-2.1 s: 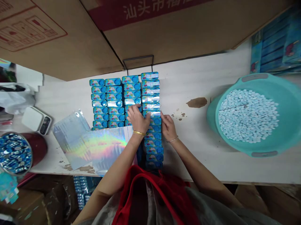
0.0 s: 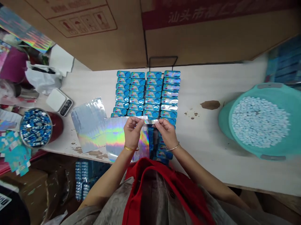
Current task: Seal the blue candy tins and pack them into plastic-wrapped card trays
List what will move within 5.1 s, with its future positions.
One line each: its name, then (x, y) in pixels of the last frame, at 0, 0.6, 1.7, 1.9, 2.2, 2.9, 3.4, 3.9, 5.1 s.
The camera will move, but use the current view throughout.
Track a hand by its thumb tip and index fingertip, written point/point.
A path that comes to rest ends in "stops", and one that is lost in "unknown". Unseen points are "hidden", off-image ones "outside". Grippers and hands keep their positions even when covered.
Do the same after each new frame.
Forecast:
holographic seal strip: (150, 122) (173, 112) (170, 114) stops
holographic seal strip: hidden hidden hidden hidden (135, 131) (172, 124) (173, 120) (169, 121) (169, 121)
left hand: (144, 119)/(140, 123) (168, 110)/(166, 112) (133, 119)/(135, 117) (134, 121)/(136, 119) (135, 133)/(135, 133) (165, 122)/(163, 124) (168, 118)/(163, 115) (152, 117)/(152, 115) (129, 122)/(129, 124)
right hand: (159, 121)/(155, 125) (183, 112)/(182, 116) (140, 123)/(139, 117) (141, 124)/(140, 117) (141, 123)/(139, 117) (179, 124)/(179, 129) (180, 122)/(178, 120) (176, 126)/(174, 116) (134, 122)/(134, 122)

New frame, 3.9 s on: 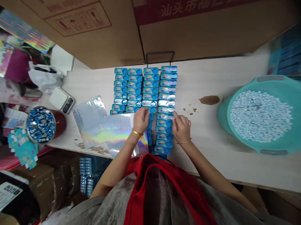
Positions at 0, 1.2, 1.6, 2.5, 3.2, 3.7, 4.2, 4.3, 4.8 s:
holographic sticker sheet: (126, 136) (124, 139) (126, 137) (125, 137) (125, 137) (125, 137) (124, 143) (124, 143) (126, 138)
holographic seal strip: hidden hidden (130, 119) (159, 132) (168, 122) (165, 124) stops
left hand: (148, 113)/(148, 111) (125, 119)/(125, 120) (128, 122)/(130, 121) (154, 131)/(151, 133) (163, 121)/(160, 120) (142, 118)/(140, 114) (117, 124)/(116, 125) (115, 125)/(115, 124) (121, 122)/(124, 120)
right hand: (172, 121)/(170, 112) (130, 119)/(131, 118) (132, 113)/(132, 116) (165, 133)/(166, 138) (175, 123)/(173, 124) (174, 127)/(173, 119) (121, 125)/(121, 122) (120, 124)/(122, 123) (126, 116)/(129, 120)

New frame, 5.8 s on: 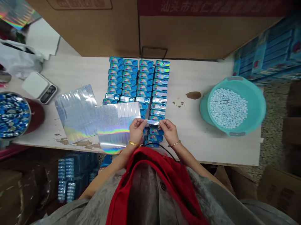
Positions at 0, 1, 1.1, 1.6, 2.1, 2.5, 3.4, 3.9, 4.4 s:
holographic seal strip: (153, 122) (161, 119) (160, 119) (158, 120) stops
holographic seal strip: hidden hidden hidden hidden hidden (112, 108) (126, 129) (161, 128) (161, 124)
left hand: (147, 120)/(143, 122) (156, 118)/(154, 114) (156, 118)/(153, 114) (154, 118)/(153, 114) (109, 112)/(109, 111) (109, 111)/(111, 109) (118, 127)/(114, 130) (154, 128)/(153, 129) (157, 124)/(155, 123)
right hand: (159, 121)/(159, 125) (168, 119)/(167, 119) (168, 122)/(166, 119) (163, 123)/(162, 120) (115, 114)/(114, 108) (112, 107)/(114, 110) (131, 126)/(130, 127) (166, 129)/(166, 133) (168, 125)/(167, 125)

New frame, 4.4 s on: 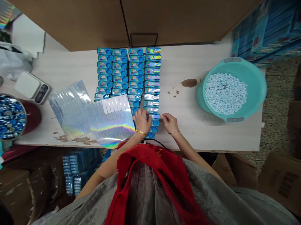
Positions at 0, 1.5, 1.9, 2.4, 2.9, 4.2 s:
holographic sticker sheet: (110, 121) (112, 127) (109, 126) (110, 124) (110, 124) (107, 130)
holographic seal strip: hidden (100, 107) (96, 124) (143, 131) (156, 124) hidden
left hand: (150, 116)/(148, 115) (95, 111)/(100, 108) (91, 125)/(91, 127) (137, 129)/(134, 132) (150, 123)/(149, 124) (88, 111)/(90, 114)
right hand: (161, 117)/(161, 117) (100, 103)/(101, 107) (96, 104)/(98, 103) (146, 130)/(148, 135) (161, 124)/(161, 128) (92, 112)/(93, 110)

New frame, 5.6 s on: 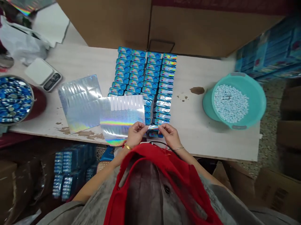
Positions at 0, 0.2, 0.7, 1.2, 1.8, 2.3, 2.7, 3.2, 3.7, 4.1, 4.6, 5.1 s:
holographic sticker sheet: (122, 119) (122, 119) (122, 119) (122, 119) (123, 127) (120, 128) (121, 127) (122, 121) stops
long row of blue candy tins: (164, 99) (164, 99) (164, 99) (164, 99) (164, 99) (164, 99) (164, 99) (164, 99) (164, 99) (164, 99) (164, 99) (161, 105)
holographic seal strip: (153, 127) (164, 129) (165, 128) (162, 128) (162, 128) (162, 128) (162, 128) (162, 128) (162, 128) (162, 128) (162, 128) hidden
holographic seal strip: hidden hidden hidden hidden hidden (103, 108) (106, 110) (120, 131) (162, 138) (162, 134) (159, 132) hidden
left hand: (149, 126)/(145, 129) (157, 128)/(155, 130) (160, 127)/(159, 128) (156, 124)/(154, 121) (99, 108)/(97, 107) (99, 109)/(101, 105) (103, 115)/(107, 113) (113, 132)/(110, 134) (157, 137)/(155, 139) (157, 133)/(156, 135) (155, 133)/(152, 127) (156, 137)/(165, 118)
right hand: (158, 126)/(159, 131) (169, 129)/(169, 134) (171, 129)/(169, 131) (166, 134)/(163, 128) (114, 105)/(112, 101) (106, 107)/(108, 111) (108, 106)/(110, 111) (132, 116)/(126, 117) (169, 140)/(168, 145) (167, 135)/(166, 138) (163, 141)/(159, 134) (156, 94)/(161, 82)

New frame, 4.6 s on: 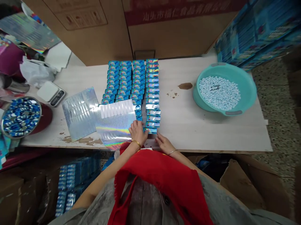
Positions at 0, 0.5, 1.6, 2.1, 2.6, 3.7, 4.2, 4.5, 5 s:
holographic sticker sheet: (116, 123) (116, 123) (116, 123) (116, 123) (116, 123) (116, 126) (117, 126) (131, 116) (130, 116)
long row of blue candy tins: (152, 101) (151, 104) (153, 103) (154, 102) (163, 102) stops
small stack of blue candy tins: (152, 64) (152, 64) (152, 64) (152, 64) (152, 64) (161, 64) stops
left hand: (147, 130)/(143, 125) (150, 136)/(155, 115) (155, 136)/(160, 114) (158, 136)/(162, 115) (165, 136)/(172, 114) (104, 107)/(101, 100) (94, 104)/(95, 108) (107, 89)/(110, 93) (118, 87)/(121, 87)
right hand: (157, 138)/(154, 132) (143, 94)/(146, 84) (141, 84)/(145, 73) (143, 80)/(144, 72) (155, 79)/(157, 72) (156, 59)/(161, 58) (101, 107)/(99, 102) (113, 90)/(115, 95) (121, 85)/(122, 90)

